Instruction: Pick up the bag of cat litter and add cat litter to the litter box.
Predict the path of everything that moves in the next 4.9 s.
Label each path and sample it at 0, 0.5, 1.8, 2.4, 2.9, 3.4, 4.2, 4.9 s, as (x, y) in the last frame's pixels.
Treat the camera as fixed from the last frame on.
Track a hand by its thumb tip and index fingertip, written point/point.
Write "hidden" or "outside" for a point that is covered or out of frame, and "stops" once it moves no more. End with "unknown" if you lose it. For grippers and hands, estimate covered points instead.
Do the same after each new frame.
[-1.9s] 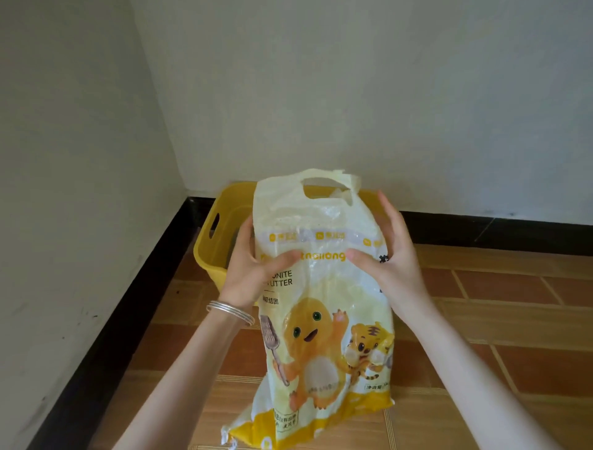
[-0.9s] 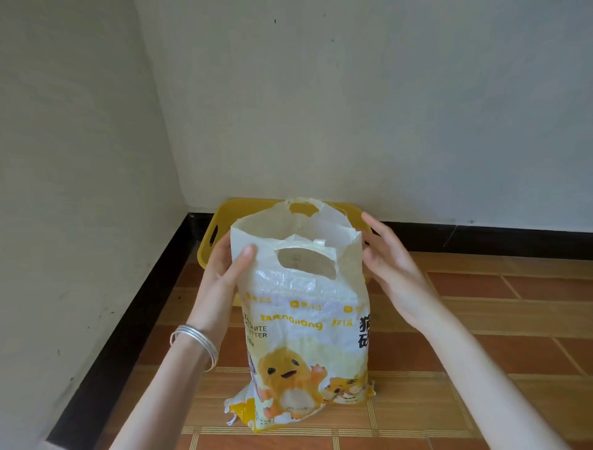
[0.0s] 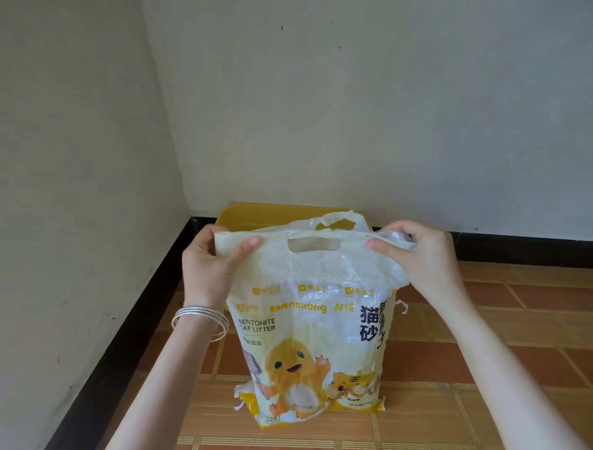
white and yellow cat litter bag: (311, 322) (308, 323) (299, 274) outside hidden hidden hidden hidden
left hand: (259, 239)/(238, 239) (278, 245)/(273, 225) (270, 215)/(251, 224) outside unknown
right hand: (366, 241)/(377, 239) (347, 241)/(352, 225) (336, 218)/(348, 220) outside unknown

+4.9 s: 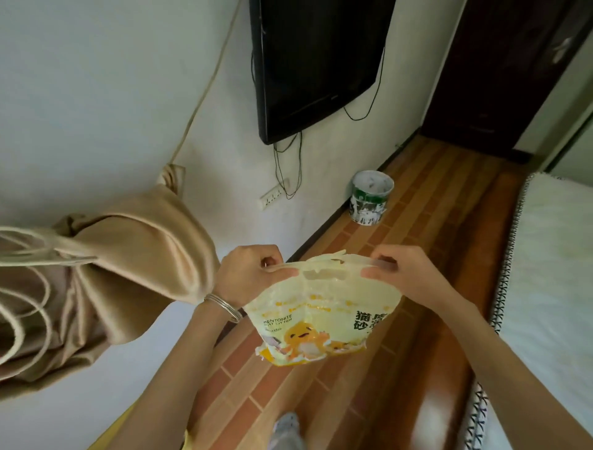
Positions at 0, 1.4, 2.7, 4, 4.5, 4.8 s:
white and yellow cat litter bag: (318, 310) (395, 169) (452, 120) (486, 89) (491, 72) (487, 70)
left hand: (300, 270)/(275, 273) (394, 135)/(380, 136) (447, 96)/(439, 95) (482, 72)/(474, 73) (487, 61)/(480, 64) (484, 52)/(476, 58)
right hand: (359, 272)/(372, 274) (428, 145)/(436, 147) (477, 99)/(479, 99) (505, 74)/(506, 77) (507, 67)/(508, 70) (503, 60)/(504, 61)

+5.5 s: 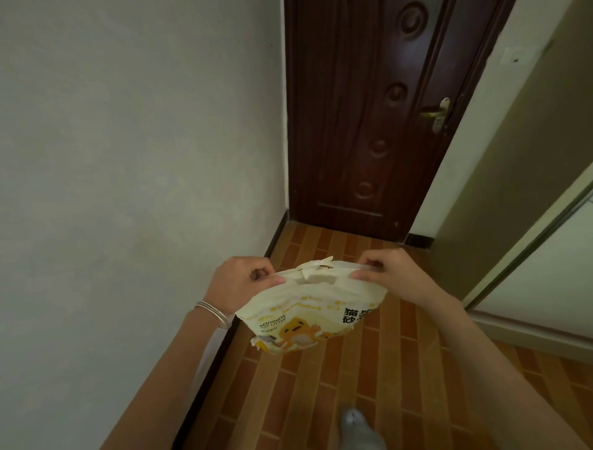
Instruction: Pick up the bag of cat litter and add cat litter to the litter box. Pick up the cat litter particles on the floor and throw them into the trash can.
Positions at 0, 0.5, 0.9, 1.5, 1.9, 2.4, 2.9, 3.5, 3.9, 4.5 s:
white and yellow cat litter bag: (310, 307) (338, 266) (344, 237) (308, 202) (288, 189) (278, 170) (275, 183) (275, 243) (269, 259) (269, 259)
left hand: (289, 279)/(273, 285) (321, 214)/(309, 220) (327, 199)/(321, 200) (290, 172)/(282, 174) (269, 162)/(262, 164) (263, 151)/(258, 154) (262, 166)/(259, 171) (265, 235)/(264, 238) (257, 256)/(249, 254) (255, 203)/(243, 208)
right hand: (349, 275)/(357, 277) (365, 208)/(368, 209) (369, 186)/(372, 186) (323, 156)/(327, 157) (298, 147)/(302, 148) (283, 135)/(288, 133) (275, 150)/(278, 149) (275, 219)/(277, 219) (267, 234)/(262, 232) (264, 187)/(254, 182)

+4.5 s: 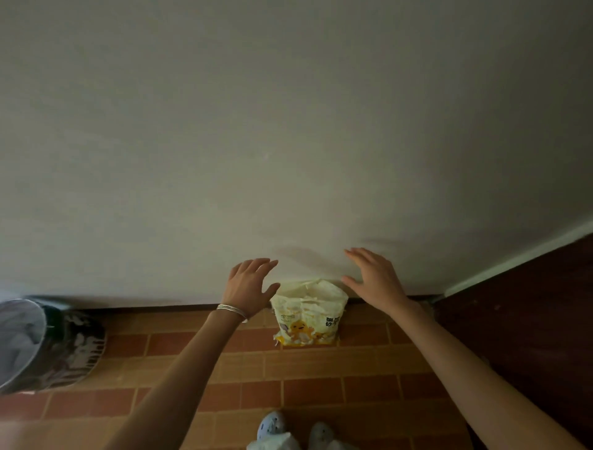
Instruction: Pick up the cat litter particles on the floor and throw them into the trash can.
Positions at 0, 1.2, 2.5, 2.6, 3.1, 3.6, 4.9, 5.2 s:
left hand: (280, 281)/(275, 260) outside unknown
right hand: (340, 274)/(345, 247) outside outside outside outside unknown

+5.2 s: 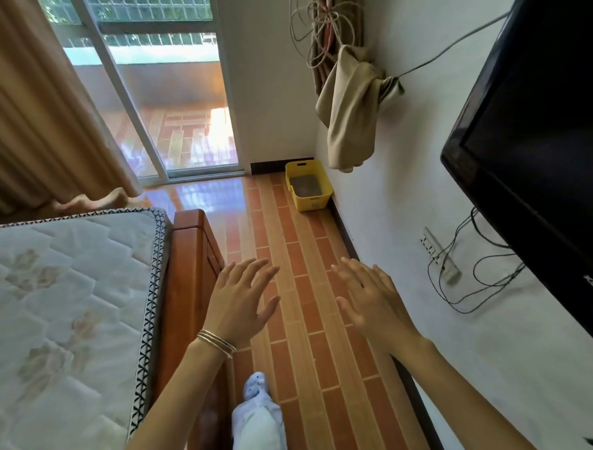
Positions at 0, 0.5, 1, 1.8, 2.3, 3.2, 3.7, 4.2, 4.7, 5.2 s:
left hand: (278, 295)/(275, 270) (229, 191)/(232, 179) (229, 177)/(232, 170) (245, 113)/(246, 111) (234, 92)/(238, 92) (255, 82)/(260, 77) (270, 69)/(277, 69) (262, 59)/(272, 60) (258, 68)/(268, 71) (269, 120)/(278, 124)
right hand: (338, 299)/(335, 264) (279, 198)/(280, 176) (273, 185)/(273, 164) (283, 117)/(283, 107) (271, 101)/(275, 94) (280, 86)/(284, 81) (289, 74)/(293, 69) (273, 73)/(281, 66) (264, 84)/(274, 79) (272, 136)/(282, 132)

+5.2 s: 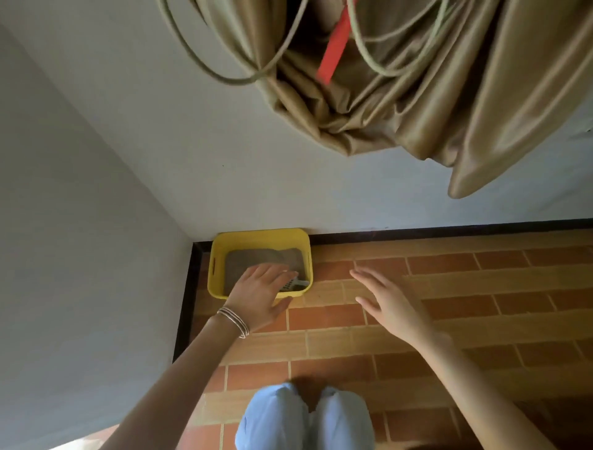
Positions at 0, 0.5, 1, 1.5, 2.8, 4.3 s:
left hand: (291, 300)/(293, 278) (302, 304)/(305, 289) (307, 313)/(309, 301) (300, 301)/(305, 296) (296, 301)/(304, 296) (301, 303)/(308, 297)
right hand: (357, 300)/(351, 271) (331, 304)/(328, 289) (324, 307)/(322, 294) (322, 300)/(320, 291) (319, 296)/(319, 296) (316, 296)/(317, 297)

